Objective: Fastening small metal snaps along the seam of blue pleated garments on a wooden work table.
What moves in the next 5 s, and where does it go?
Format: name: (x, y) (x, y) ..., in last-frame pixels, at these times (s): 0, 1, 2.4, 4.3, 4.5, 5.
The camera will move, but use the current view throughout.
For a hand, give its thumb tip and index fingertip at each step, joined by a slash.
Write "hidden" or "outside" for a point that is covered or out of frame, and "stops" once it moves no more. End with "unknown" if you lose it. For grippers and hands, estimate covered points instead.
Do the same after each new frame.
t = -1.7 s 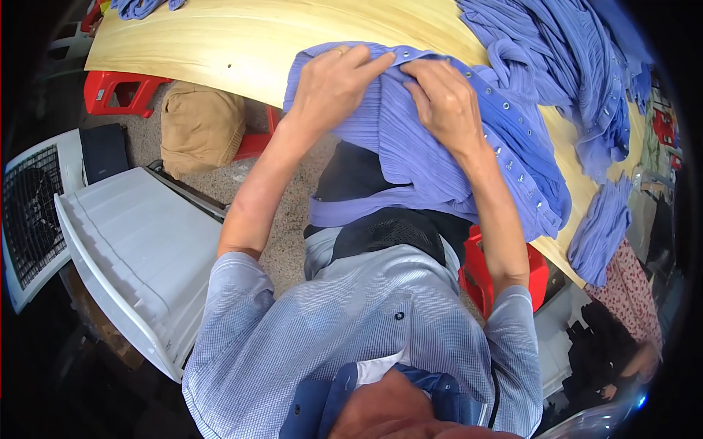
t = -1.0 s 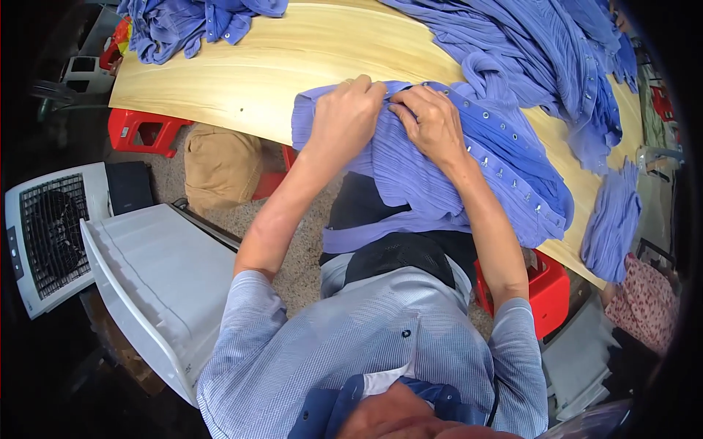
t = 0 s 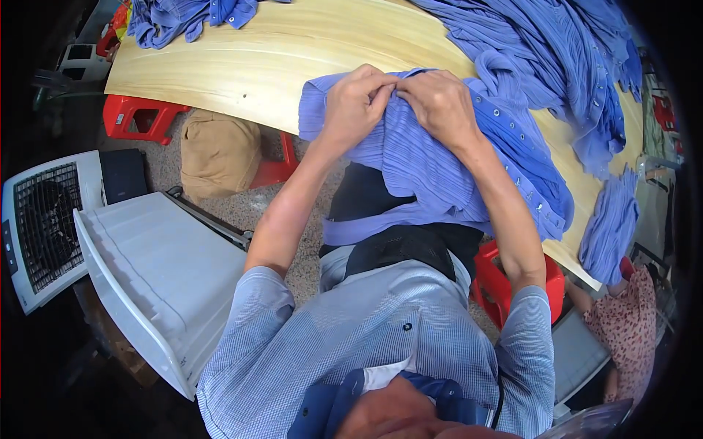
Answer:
left hand: (386, 88)/(395, 79) (384, 110)/(402, 98) (409, 98)/(415, 92) (429, 103)/(433, 94) (431, 104)/(436, 96) (432, 104)/(440, 95)
right hand: (405, 95)/(403, 88) (435, 122)/(428, 111) (425, 100)/(427, 92) (449, 108)/(451, 105) (450, 101)/(453, 99) (451, 102)/(452, 98)

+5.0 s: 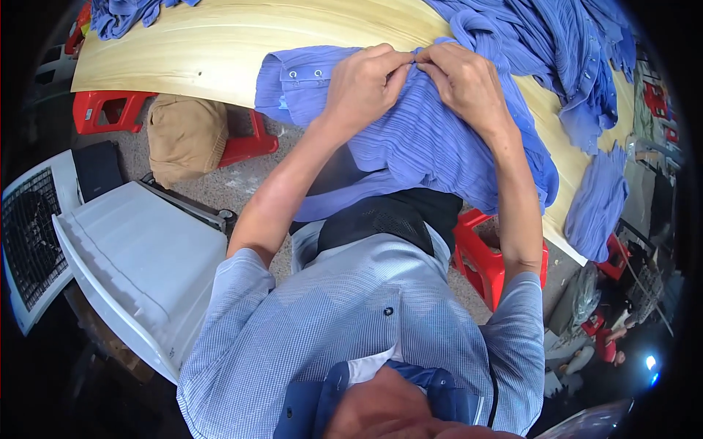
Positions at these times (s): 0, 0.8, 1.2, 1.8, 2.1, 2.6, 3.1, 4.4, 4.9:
blue pleated garment with metal snaps: (424, 112) (426, 120) (429, 124) (429, 124) (428, 124) (426, 122) (424, 120) (432, 127) (420, 121)
left hand: (404, 67)/(413, 58) (392, 91)/(416, 77) (421, 94)/(415, 84) (425, 83)/(431, 75) (425, 77)/(432, 71) (425, 79)/(430, 72) (424, 79)/(434, 68) (402, 115)/(424, 104) (384, 95)/(409, 90)
right hand: (424, 64)/(426, 60) (437, 104)/(435, 90) (440, 104)/(442, 92) (443, 103)/(439, 90) (441, 93)/(439, 85) (444, 84)/(447, 75) (452, 89)/(448, 78) (511, 130)/(520, 120) (540, 154)/(553, 147)

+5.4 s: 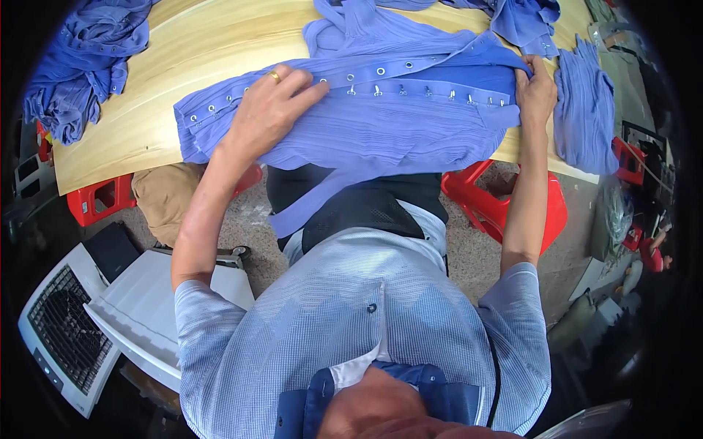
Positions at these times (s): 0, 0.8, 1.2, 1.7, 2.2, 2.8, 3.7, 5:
left hand: (298, 105)/(323, 87) (340, 91)/(338, 81) (337, 83)/(338, 64) (341, 73)/(344, 56) (343, 71)/(343, 61) (344, 72)/(346, 62) (347, 73)/(351, 61) (362, 80)/(365, 68)
right hand: (518, 67)/(522, 58) (364, 101)/(352, 83) (360, 95)/(354, 83) (360, 88)/(360, 81) (359, 76)/(363, 74) (359, 72)/(365, 71) (363, 68)/(365, 66) (381, 88)/(389, 84)

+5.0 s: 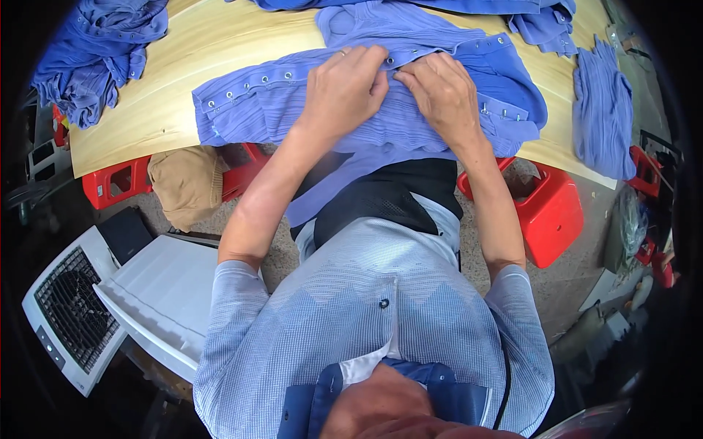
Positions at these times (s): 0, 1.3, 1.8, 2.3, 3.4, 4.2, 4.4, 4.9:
blue pleated garment with metal snaps: (371, 92) (370, 98) (384, 89) (384, 87) (380, 91) (378, 90) (382, 88) (388, 86)
left hand: (381, 70)/(384, 57) (391, 91)/(405, 74) (414, 83)/(411, 71) (409, 73)/(414, 65) (411, 75)/(420, 69) (405, 88)/(428, 77) (405, 97)/(425, 81) (435, 91)/(436, 86)
right hand: (400, 79)/(408, 75) (429, 90)/(422, 79) (430, 90)/(430, 78) (427, 79)/(433, 75) (436, 83)/(433, 73) (450, 98)/(445, 83) (455, 98)/(453, 85) (455, 105)/(451, 88)

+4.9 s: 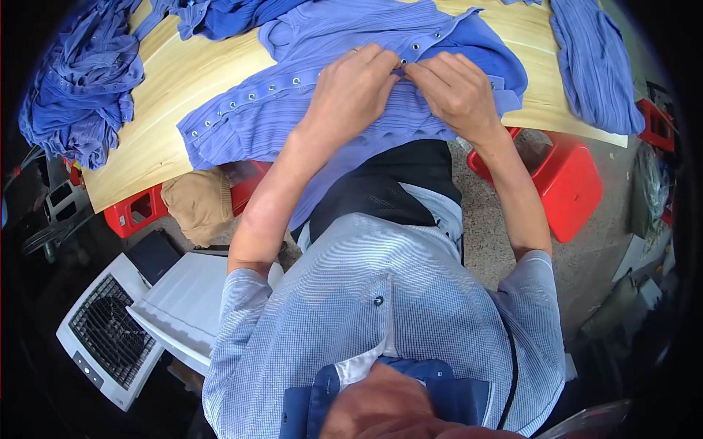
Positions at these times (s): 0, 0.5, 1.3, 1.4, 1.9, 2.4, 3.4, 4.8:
blue pleated garment with metal snaps: (345, 81) (345, 82) (344, 87) (343, 87) (342, 87) (341, 88) (339, 84) (362, 82)
left hand: (395, 75)/(393, 70) (395, 69)/(393, 59) (396, 63)/(397, 58) (395, 60)/(397, 54) (392, 60)/(398, 51) (393, 60)/(398, 50) (388, 83)/(414, 63) (425, 73)/(423, 62)
right hand: (421, 84)/(410, 67) (418, 83)/(415, 74) (415, 65)/(417, 58) (414, 62)/(417, 56) (411, 55)/(415, 51) (410, 55)/(415, 53) (438, 74)/(432, 65) (438, 85)/(442, 78)

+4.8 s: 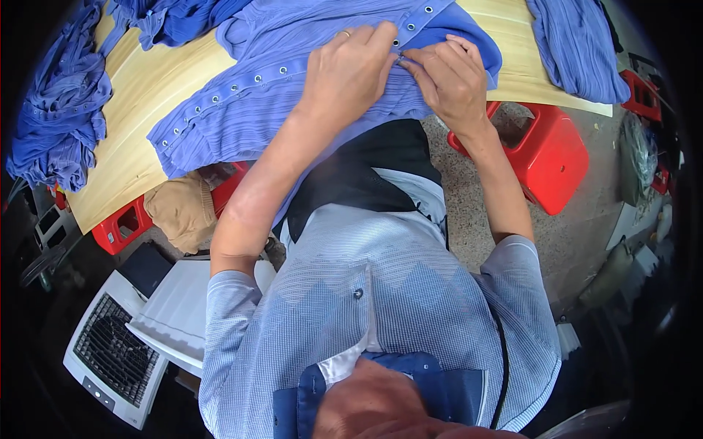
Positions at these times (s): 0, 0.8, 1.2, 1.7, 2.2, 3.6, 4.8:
right hand: (406, 64)/(409, 57) (408, 71)/(414, 66) (408, 64)/(415, 56) (407, 66)/(416, 57) (429, 25)/(420, 9) (403, 73)/(403, 60) (402, 51)/(406, 45)

